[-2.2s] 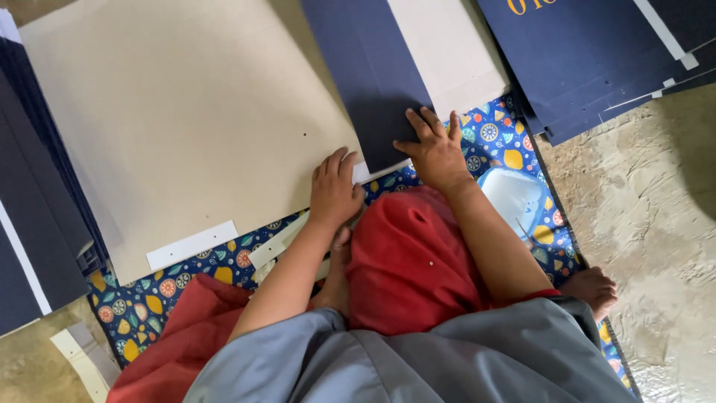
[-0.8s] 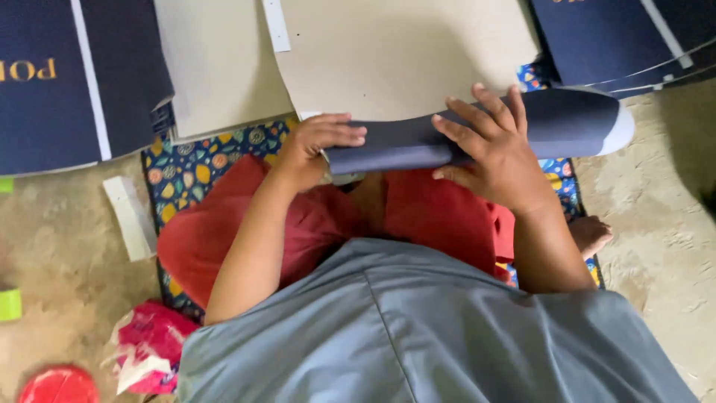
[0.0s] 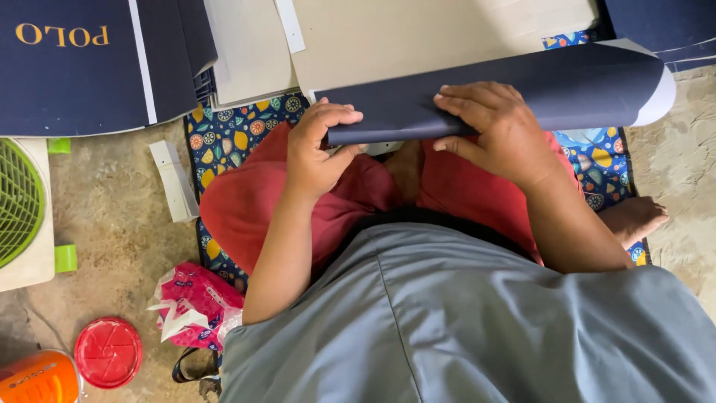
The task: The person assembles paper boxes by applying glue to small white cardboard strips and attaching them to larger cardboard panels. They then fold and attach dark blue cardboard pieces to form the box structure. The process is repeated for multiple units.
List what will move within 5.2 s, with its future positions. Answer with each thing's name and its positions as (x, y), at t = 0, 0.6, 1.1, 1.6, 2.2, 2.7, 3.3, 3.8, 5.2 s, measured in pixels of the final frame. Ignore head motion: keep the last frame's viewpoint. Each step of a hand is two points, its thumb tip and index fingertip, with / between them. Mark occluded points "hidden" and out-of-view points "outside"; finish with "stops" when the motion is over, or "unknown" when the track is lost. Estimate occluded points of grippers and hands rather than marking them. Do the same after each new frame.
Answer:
navy POLO cardboard sheet with beige back: (447, 56) (444, 51) (440, 54) (468, 45) (452, 53) (457, 53) (439, 59) (443, 62) (431, 68)
left hand: (371, 141)/(358, 120) (379, 143)/(366, 133) (370, 133)/(361, 130) (367, 124)/(369, 118) (341, 120)/(345, 123) (326, 117)/(330, 117) (289, 117)/(298, 120) (447, 132)/(446, 121) (437, 140)/(431, 136)
right hand: (433, 145)/(435, 102) (424, 139)/(427, 109) (422, 131)/(427, 122) (420, 122)/(423, 112) (499, 111)/(497, 99) (486, 131)/(508, 96) (493, 124)/(502, 110) (457, 127)/(465, 127) (457, 132)/(468, 131)

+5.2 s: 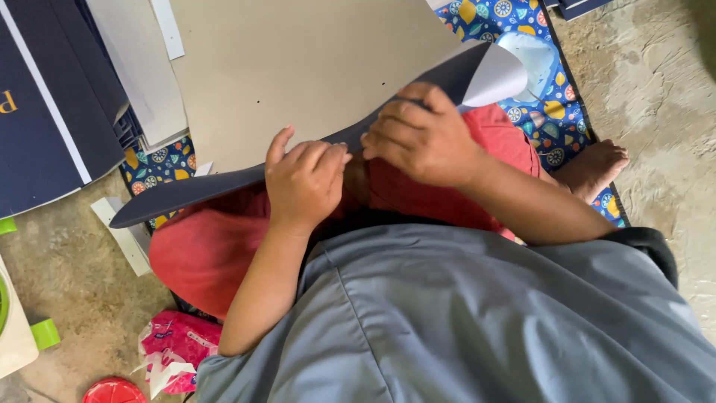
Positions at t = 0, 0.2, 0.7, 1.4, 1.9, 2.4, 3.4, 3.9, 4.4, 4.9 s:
navy POLO cardboard sheet with beige back: (313, 84) (306, 84) (302, 93) (309, 70) (309, 69) (322, 75) (188, 37) (190, 20) (232, 34) (325, 80)
left hand: (346, 152)/(342, 148) (341, 150)/(340, 146) (356, 146)/(352, 142) (256, 214)/(239, 209) (332, 229)/(313, 235) (220, 125)/(176, 117) (212, 157)/(194, 160) (298, 131)/(272, 122) (280, 131)/(260, 120) (204, 126)/(191, 121)
right hand: (357, 144)/(371, 138) (411, 122)/(415, 108) (406, 132)/(433, 98) (506, 115)/(496, 131) (465, 161)/(545, 123) (513, 133)/(623, 14) (355, 66)/(332, 3) (315, 138)/(266, 118) (411, 149)/(386, 120) (491, 82)/(490, 57)

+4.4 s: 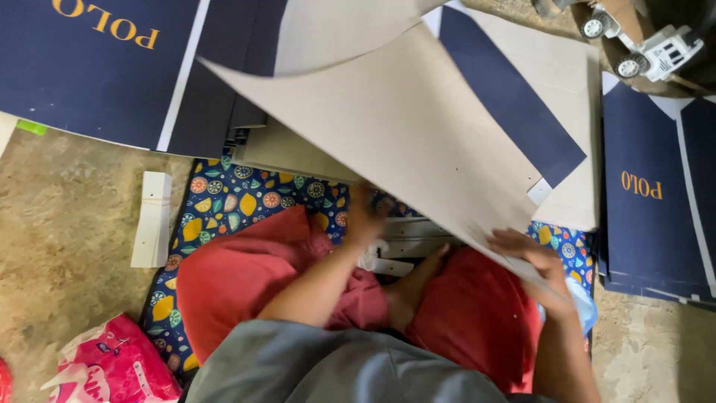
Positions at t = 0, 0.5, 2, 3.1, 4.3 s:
navy POLO cardboard sheet with beige back: (420, 129) (449, 193) (429, 125) (424, 131) (422, 132)
left hand: (390, 203)/(377, 185) (330, 161)/(322, 152) (417, 158)/(414, 136) (417, 164)/(408, 138) (379, 168)/(362, 134)
right hand: (523, 285)/(493, 249) (563, 265)/(568, 249) (458, 153)/(461, 139) (448, 162)/(454, 142) (413, 168)/(414, 148)

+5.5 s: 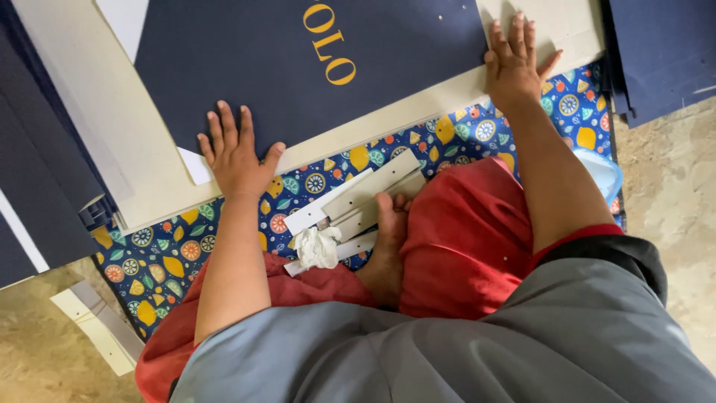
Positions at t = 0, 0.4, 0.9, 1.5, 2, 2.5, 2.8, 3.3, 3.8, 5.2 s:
navy POLO cardboard sheet with beige back: (308, 56) (313, 73) (311, 63) (310, 25) outside (333, 7) (212, 20) (132, 117) outside outside
bunch of white cardboard strips: (358, 201) (358, 201) (358, 201) (358, 201) (358, 201) (358, 201) (358, 201) (358, 201) (340, 178) (290, 182)
left hand: (280, 143)/(243, 109) (279, 149)/(244, 115) (275, 148)/(239, 114) (241, 150)/(211, 128) (285, 164)/(251, 141) (314, 194)/(259, 151) (171, 208)/(155, 199) (90, 260)/(103, 272) (229, 155)/(218, 152) (293, 221)/(282, 206)
right hand: (493, 51)/(495, 23) (440, 48)/(439, 21) (322, 144)/(317, 106) (421, 94)/(428, 58) (411, 127)/(427, 78) (254, 121)/(264, 94) (118, 223)/(82, 208) (312, 204)/(310, 186) (336, 215)/(323, 190) (308, 213)/(315, 205)

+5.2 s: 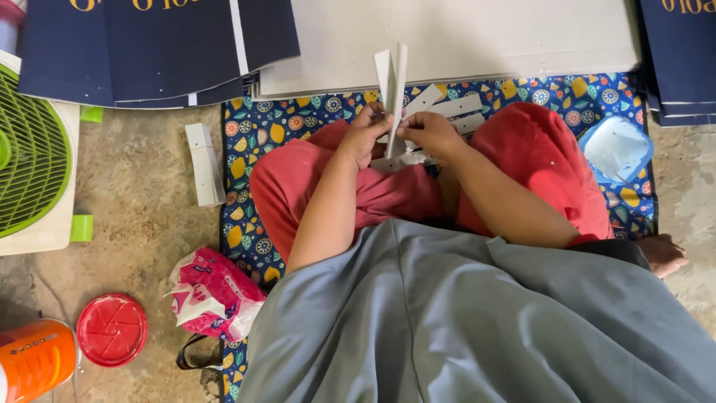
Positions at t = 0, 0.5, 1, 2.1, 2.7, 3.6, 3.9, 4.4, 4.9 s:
bunch of white cardboard strips: (394, 101) (396, 111) (396, 110) (382, 117) (372, 108) stops
white cardboard strip with two holes: hidden hidden hidden (422, 98) (492, 42) (615, 83) (613, 85) (623, 85) (620, 88)
thin glue applicator stick: hidden hidden (619, 175) (619, 175) (619, 175) (625, 149) (627, 141) (606, 143) (602, 149)
left hand: (395, 117)/(388, 108) (399, 134)/(397, 114) (404, 127)/(401, 105) (383, 118)/(384, 103) (458, 87)/(478, 66) (574, 94)/(575, 78) (576, 95)/(575, 79) (582, 97)/(585, 81) (580, 99)/(582, 84)
right hand: (397, 132)/(402, 131) (401, 124)/(409, 106) (408, 113)/(411, 95) (428, 102)/(424, 91) (489, 61)/(490, 60) (623, 157)/(630, 153) (624, 153)/(633, 145) (599, 148)/(605, 149) (606, 149)/(608, 167)

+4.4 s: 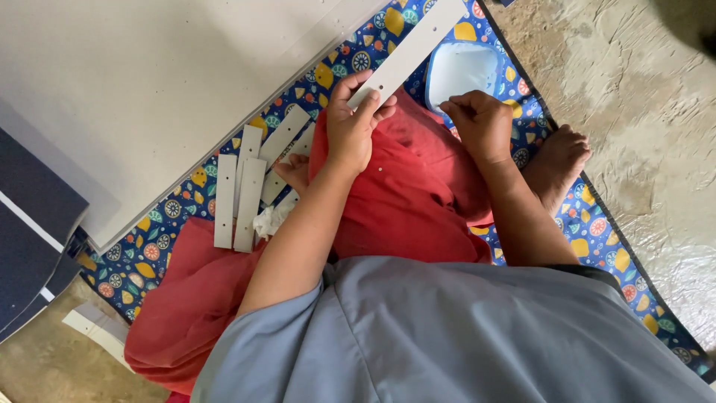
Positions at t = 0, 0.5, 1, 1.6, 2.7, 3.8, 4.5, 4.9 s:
white cardboard strip with two holes: (406, 54) (407, 56) (409, 61) (420, 71) (412, 75) (419, 75) stops
thin glue applicator stick: (444, 105) (450, 106) (451, 103) (425, 93) (453, 79) (412, 106) stops
left hand: (377, 95)/(370, 73) (377, 97)/(371, 76) (378, 99)/(373, 78) (381, 101)/(382, 84) (377, 104)/(383, 90) stops
right hand: (447, 107)/(454, 102) (459, 97)/(473, 113) (486, 88)/(486, 109) (458, 88)/(463, 98) (476, 81)/(483, 88) (415, 115)/(427, 118) (421, 113)/(435, 120) (423, 118)/(440, 123)

